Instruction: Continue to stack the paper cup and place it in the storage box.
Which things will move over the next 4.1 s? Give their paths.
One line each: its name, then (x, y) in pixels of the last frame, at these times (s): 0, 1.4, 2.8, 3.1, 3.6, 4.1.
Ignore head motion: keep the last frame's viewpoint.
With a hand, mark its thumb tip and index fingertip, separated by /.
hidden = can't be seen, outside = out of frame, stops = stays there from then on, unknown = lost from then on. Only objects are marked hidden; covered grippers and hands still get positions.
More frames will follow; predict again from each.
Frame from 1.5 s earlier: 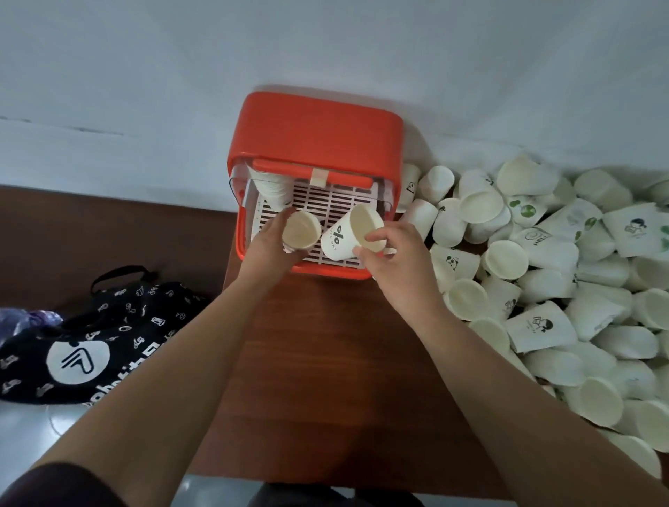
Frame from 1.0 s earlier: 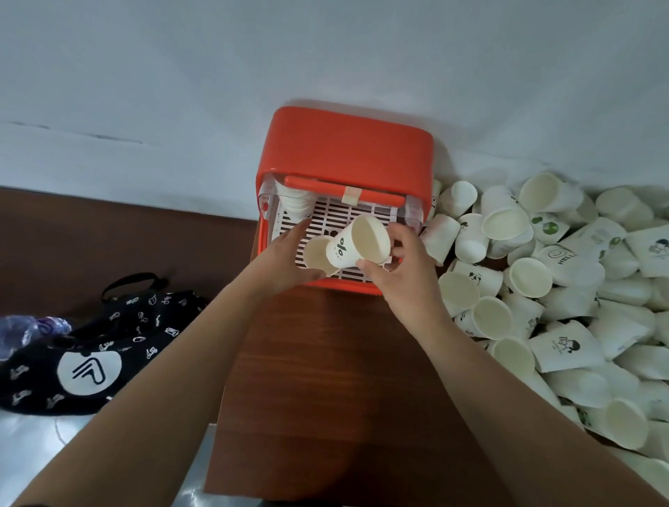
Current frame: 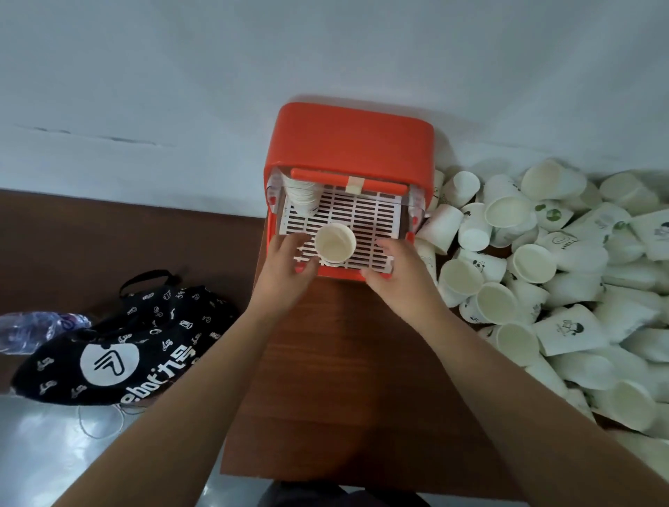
white paper cup: (460, 280) (446, 286) (325, 249) hidden hidden hidden
white paper cup: (491, 304) (508, 290) (346, 234) (333, 243) stops
paper cup with faint drawing: (424, 259) (424, 259) (424, 259) (424, 259) (424, 259) (435, 273)
left hand: (317, 257)/(308, 235) (447, 310)/(447, 279) (320, 232)/(318, 207) (316, 255)/(320, 222) (357, 287)/(360, 272) (459, 298)/(435, 271)
right hand: (362, 268)/(372, 240) (502, 315)/(514, 308) (334, 253)/(357, 218) (326, 263)/(343, 220) (441, 306)/(455, 281) (512, 366)/(534, 327)

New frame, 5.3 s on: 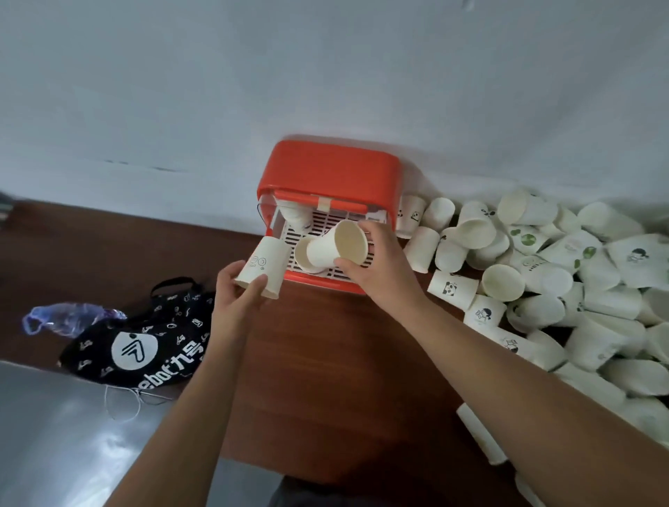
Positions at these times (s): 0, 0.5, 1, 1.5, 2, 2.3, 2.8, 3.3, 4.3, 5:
paper cup with faint drawing: (264, 266) (260, 260) (299, 247) (309, 253) (309, 253) (309, 253) (309, 253) (309, 253) hidden hidden
white paper cup: (338, 244) (305, 252) hidden hidden hidden hidden hidden hidden hidden hidden
paper cup with orange print: (481, 433) (481, 433) (481, 433) (481, 433) (481, 433) (481, 433) (489, 440) (455, 391) (303, 243) (300, 253)
white paper cup: hidden hidden hidden hidden hidden hidden (564, 497) (561, 443) (342, 261) (301, 227)
left hand: (267, 279)/(250, 265) (250, 261)/(235, 244) (306, 260)/(291, 225) (305, 263)/(299, 229) (364, 333)/(365, 319) (444, 391)/(442, 369) (481, 453)/(501, 424) (469, 412)/(462, 363) (310, 263)/(298, 220) (285, 249)/(289, 231)
right hand: (336, 262)/(354, 224) (305, 273)/(309, 232) (320, 240)/(322, 225) (318, 259)/(322, 236) (450, 359)/(472, 343) (522, 467)/(562, 461) (518, 504)/(566, 491) (537, 441)/(573, 405) (342, 271)/(372, 238) (299, 241)/(323, 207)

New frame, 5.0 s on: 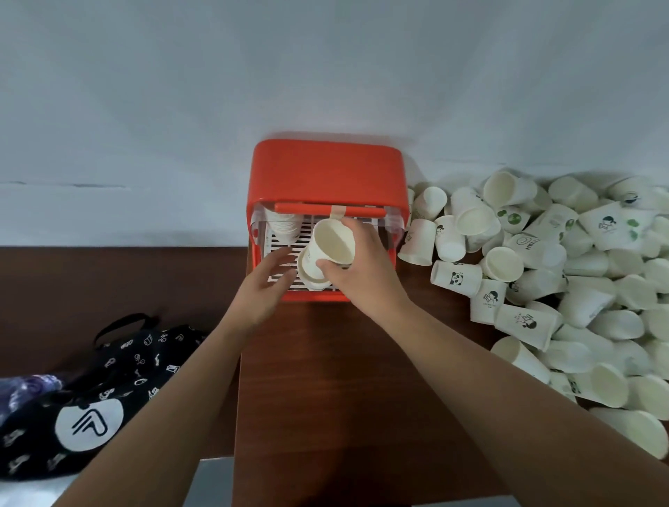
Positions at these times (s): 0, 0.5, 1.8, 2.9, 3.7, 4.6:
white paper cup: (328, 247) (316, 265) (350, 279) (350, 279) hidden hidden
paper cup with HELLO print: (520, 360) (520, 360) (527, 367) (490, 337) (311, 259) hidden
paper cup with black print: (600, 385) (600, 385) (597, 385) (616, 333) (404, 265) (315, 264)
left hand: (295, 270)/(291, 246) (301, 270)/(301, 247) (530, 390)/(521, 341) (519, 359)/(480, 308) (335, 276)/(301, 241) (305, 264)/(302, 242)
right hand: (321, 261)/(340, 218) (313, 286)/(328, 241) (561, 418)/(589, 402) (613, 352)/(622, 358) (407, 275)/(421, 247) (313, 285)/(320, 231)

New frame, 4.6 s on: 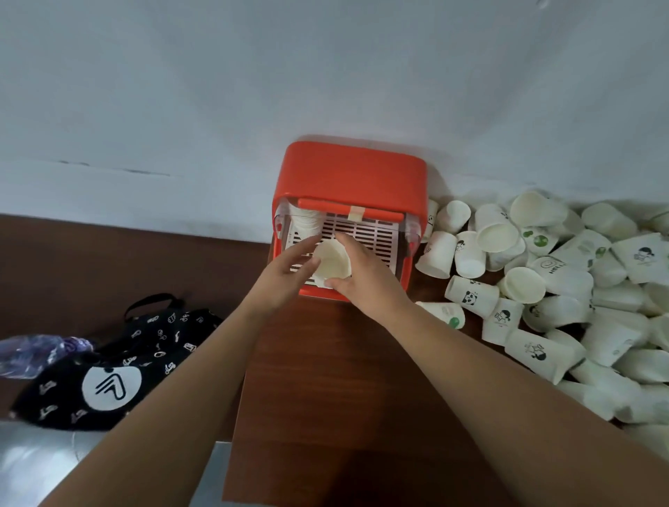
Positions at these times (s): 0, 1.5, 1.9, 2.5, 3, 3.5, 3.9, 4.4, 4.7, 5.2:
paper cup with green print: (441, 315) (438, 324) (442, 338) (356, 274) (341, 261) (328, 280) hidden hidden hidden hidden
paper cup with panda print: (473, 296) (464, 297) (464, 304) (463, 291) (430, 277) (343, 257) (328, 259) stops
paper cup with cartoon figure: (538, 354) (538, 354) (538, 354) (538, 354) (538, 354) (538, 354) (538, 354) (538, 354) (386, 369) (436, 342)
left hand: (320, 259)/(320, 238) (427, 347)/(427, 307) (431, 359)/(429, 318) (350, 276)/(318, 242) (348, 274)/(328, 238) (310, 256)/(306, 247) (318, 264)/(311, 244) (311, 334)/(316, 333) (374, 377)/(376, 363) (442, 377)/(447, 327)
right hand: (326, 280)/(338, 230) (485, 327)/(491, 303) (479, 327)/(486, 302) (471, 308)/(487, 281) (436, 295)/(458, 257) (335, 276)/(356, 230) (321, 280)/(333, 230) (413, 342)/(424, 329) (398, 378)/(401, 381) (480, 345)/(456, 352)

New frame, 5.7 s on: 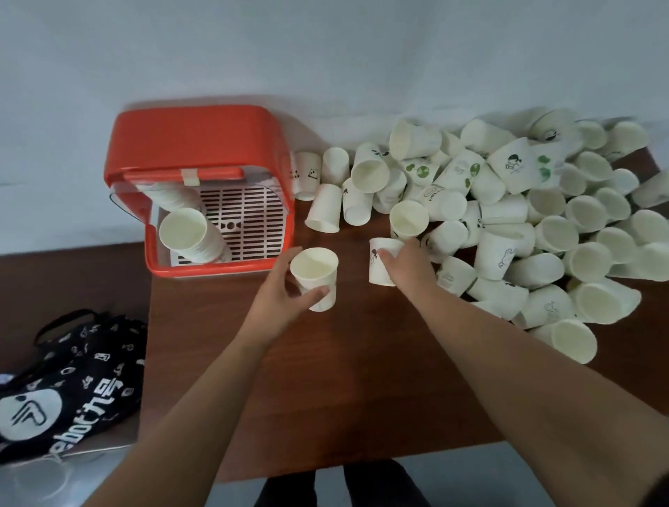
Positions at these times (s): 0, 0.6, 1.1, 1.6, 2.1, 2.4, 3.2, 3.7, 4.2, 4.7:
paper cup with cartoon figure: (315, 277) (173, 233) (172, 221) (176, 228) hidden hidden hidden hidden hidden hidden
paper cup with cartoon figure: (384, 261) (292, 223) (243, 217) (186, 204) (168, 224) (185, 227) hidden hidden hidden hidden
stack of white paper cups: (192, 236) (192, 236) (192, 236) (192, 236) (192, 236) (199, 235) (220, 205) stops
left hand: (326, 290)/(303, 248) (180, 251)/(129, 213) (180, 235)/(136, 200) (193, 257)/(159, 204) (146, 227)/(155, 209) (163, 232)/(167, 213) (191, 217)/(193, 204) (196, 216)/(202, 196) (266, 243)/(271, 235) (335, 233)/(326, 203)
right hand: (379, 249)/(406, 242) (284, 215)/(304, 185) (233, 212)/(260, 176) (177, 217)/(202, 177) (162, 247)/(179, 201) (188, 254)/(203, 207) (211, 217)/(222, 191) (217, 203)/(223, 191) (336, 226)/(345, 209) (346, 222)/(353, 202)

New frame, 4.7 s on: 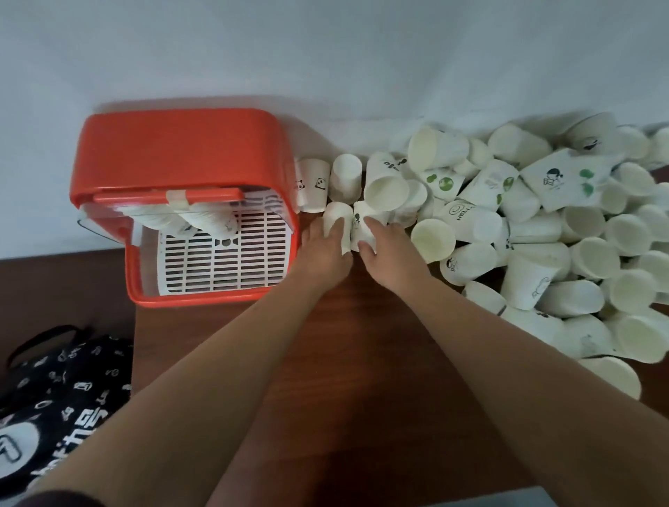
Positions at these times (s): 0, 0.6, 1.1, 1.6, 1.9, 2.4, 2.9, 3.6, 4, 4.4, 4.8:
white paper cup: (338, 225) (347, 292) (241, 279) (254, 255) (254, 266) (222, 275) hidden hidden hidden hidden hidden
paper cup with cartoon figure: (365, 225) (365, 227) (362, 283) (348, 283) (321, 274) (254, 252) (251, 265) stops
paper cup with percent sign: (385, 184) (385, 184) (385, 184) (385, 184) (385, 184) (385, 184) (385, 184) (385, 184) (367, 221) (370, 225) (364, 245)
paper cup with small black print: (432, 240) (432, 240) (432, 240) (432, 240) (432, 240) (432, 240) (432, 240) (413, 246) (413, 244) (406, 244) (407, 249)
left hand: (347, 254)/(337, 219) (348, 317)/(325, 280) (244, 279)/(212, 256) (273, 278)/(250, 230) (270, 291)/(259, 230) (212, 254)/(207, 217) (241, 284)/(235, 242) (323, 274)/(328, 259) (372, 231)/(338, 209) (373, 238)/(339, 222) (363, 251)/(337, 227)
right hand: (360, 243)/(367, 219) (360, 243)/(380, 206) (353, 286)/(369, 252) (335, 290)/(370, 238) (307, 286)/(345, 237) (240, 283)/(264, 227) (250, 286)/(256, 243) (391, 260)/(403, 234) (410, 262)/(425, 219) (413, 256)/(414, 223) (421, 256)/(412, 219)

